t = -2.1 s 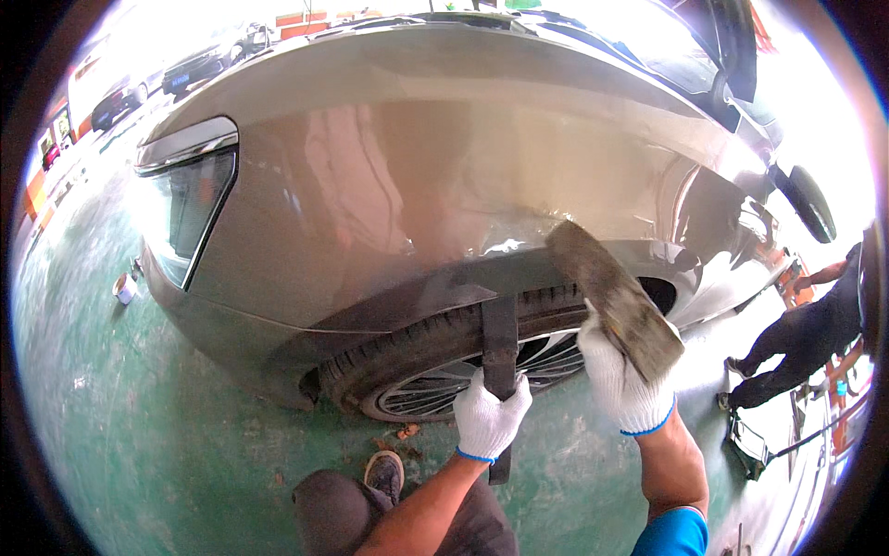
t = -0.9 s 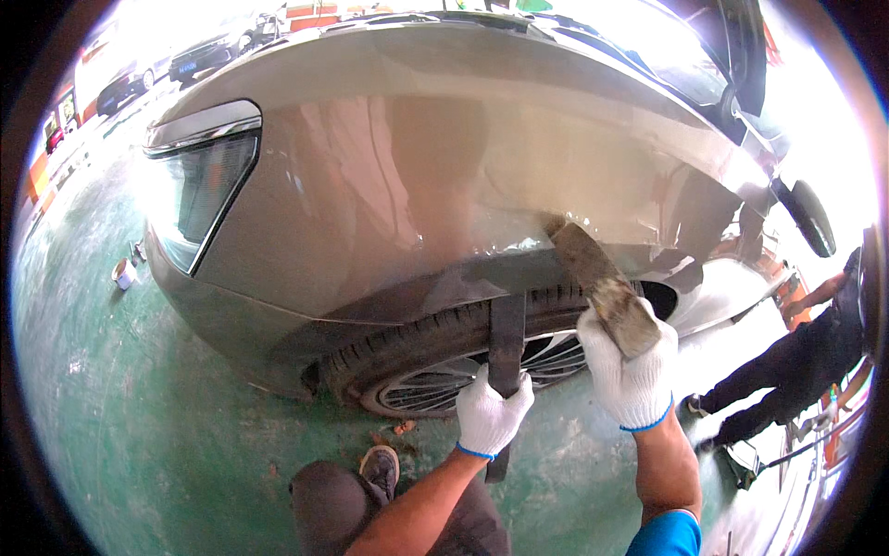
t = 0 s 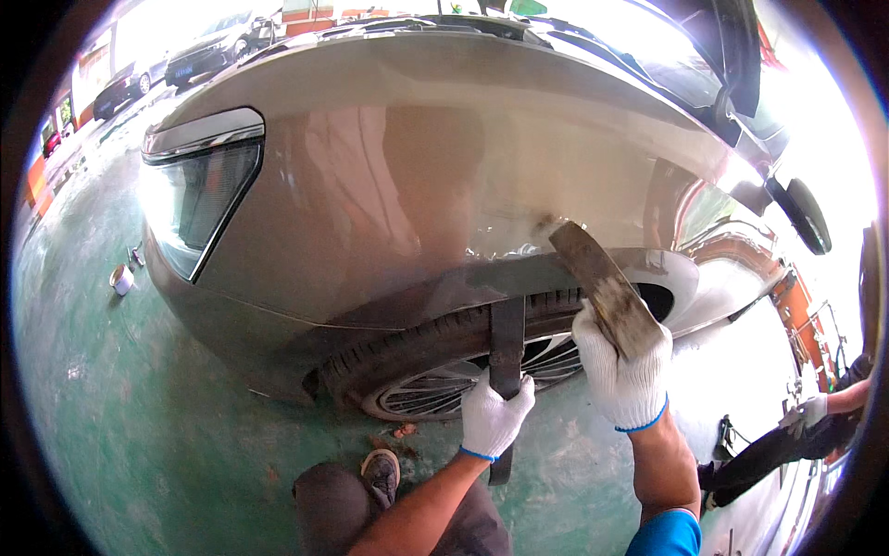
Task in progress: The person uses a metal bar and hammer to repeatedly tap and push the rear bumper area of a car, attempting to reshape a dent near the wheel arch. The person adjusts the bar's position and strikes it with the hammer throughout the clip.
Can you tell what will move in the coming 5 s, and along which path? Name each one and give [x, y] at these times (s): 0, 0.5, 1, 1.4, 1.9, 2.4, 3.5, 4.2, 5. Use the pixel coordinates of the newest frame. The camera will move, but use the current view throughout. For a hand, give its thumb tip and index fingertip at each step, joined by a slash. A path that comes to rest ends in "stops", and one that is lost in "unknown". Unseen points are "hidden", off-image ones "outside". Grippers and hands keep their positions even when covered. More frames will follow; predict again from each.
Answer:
long flat metal bar: [506, 379] [496, 376] [493, 376] [493, 377] [492, 374] [486, 375] [496, 391] [530, 379] [517, 390]
hammer with wedge-shaped head: [607, 295] [577, 355] [514, 482] [609, 385] [598, 288] [593, 366] [536, 484] stops
left hand: [526, 379]/[516, 382] [525, 376]/[509, 372] [528, 364]/[522, 361] [526, 365]/[525, 368] [525, 367]/[526, 368] [521, 368]/[521, 370] [550, 359]/[550, 355] [576, 333]/[575, 333] [567, 357]/[569, 360]
right hand: [580, 331]/[596, 303] [561, 375]/[579, 344] [505, 488]/[511, 497] [586, 395]/[581, 393] [570, 330]/[598, 296] [571, 373]/[588, 354] [501, 512]/[503, 510] [561, 479]/[551, 496] [503, 508]/[508, 504]

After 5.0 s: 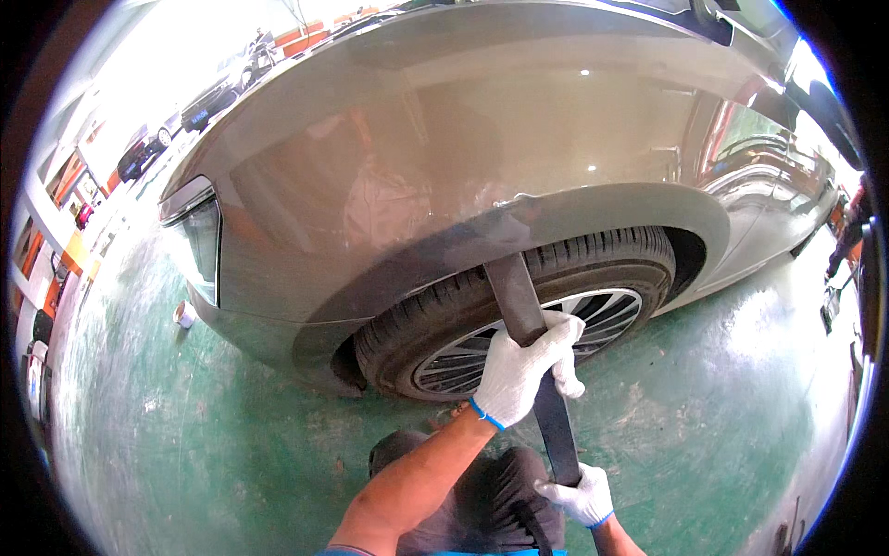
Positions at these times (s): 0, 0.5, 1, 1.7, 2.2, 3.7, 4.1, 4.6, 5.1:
long flat metal bar: [538, 364] [543, 366] [526, 352] [513, 354] [506, 345] [525, 349] [514, 344] stops
left hand: [571, 326]/[578, 329] [581, 331]/[584, 336] [561, 333]/[566, 336] [552, 342]/[550, 358] [550, 336]/[545, 352] [570, 336]/[569, 346] [560, 333]/[558, 343] [565, 330]/[564, 340] [559, 327]/[558, 332]
right hand: [539, 487]/[548, 482] [549, 506]/[559, 494] [515, 462]/[525, 464] [497, 461]/[504, 464] [492, 447]/[501, 451] [524, 458]/[532, 455] [509, 448]/[518, 448] [522, 449]/[531, 444] [510, 439]/[517, 434]

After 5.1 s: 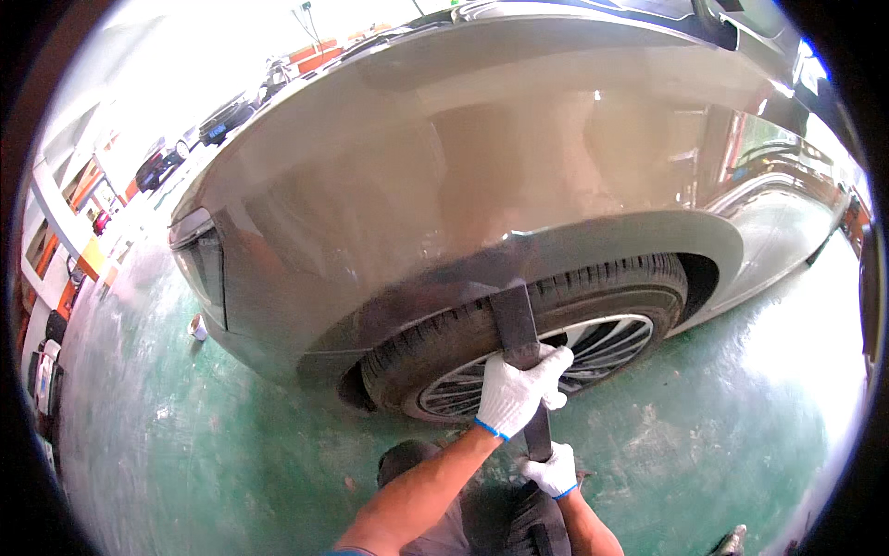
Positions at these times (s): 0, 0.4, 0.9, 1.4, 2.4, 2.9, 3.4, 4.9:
long flat metal bar: [524, 364] [525, 361] [526, 363] [544, 390] [560, 379] [541, 369] [538, 362] [529, 371]
left hand: [565, 355]/[564, 360] [562, 358]/[565, 359] [562, 366]/[567, 365] [576, 339]/[591, 337] [591, 341]/[597, 342] [581, 353]/[582, 368] [582, 348]/[575, 370] [572, 365]/[563, 391]
right hand: [517, 462]/[524, 457] [521, 463]/[530, 456] [520, 470]/[527, 463] [567, 521]/[570, 508] [562, 500]/[566, 493] [542, 479]/[546, 469] [542, 460]/[552, 454] [529, 482]/[536, 474]

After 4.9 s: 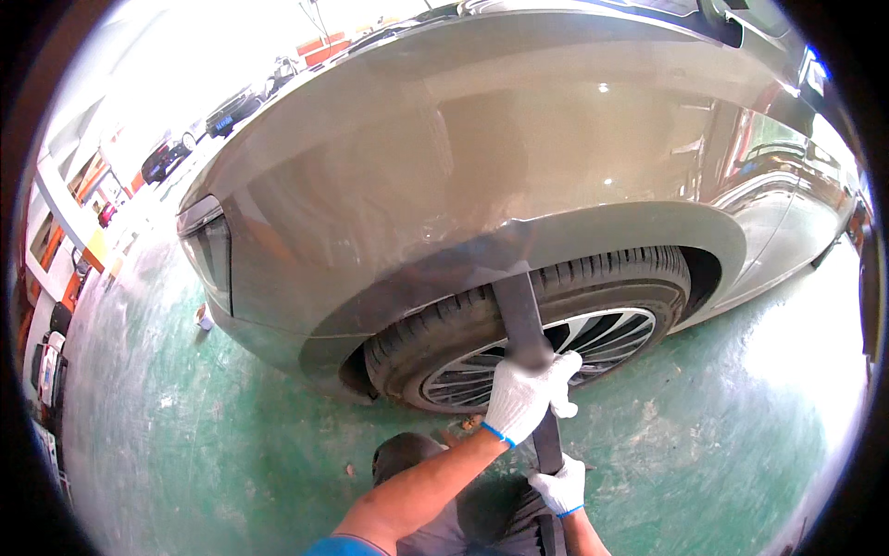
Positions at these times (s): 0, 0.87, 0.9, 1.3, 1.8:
left hand: [573, 355]/[564, 381] [562, 347]/[561, 361] [562, 346]/[561, 360] [561, 350]/[560, 359] [570, 357]/[567, 360]
right hand: [529, 473]/[536, 465] [514, 453]/[521, 450] [514, 453]/[521, 450] [510, 449]/[518, 443] [519, 468]/[526, 460]

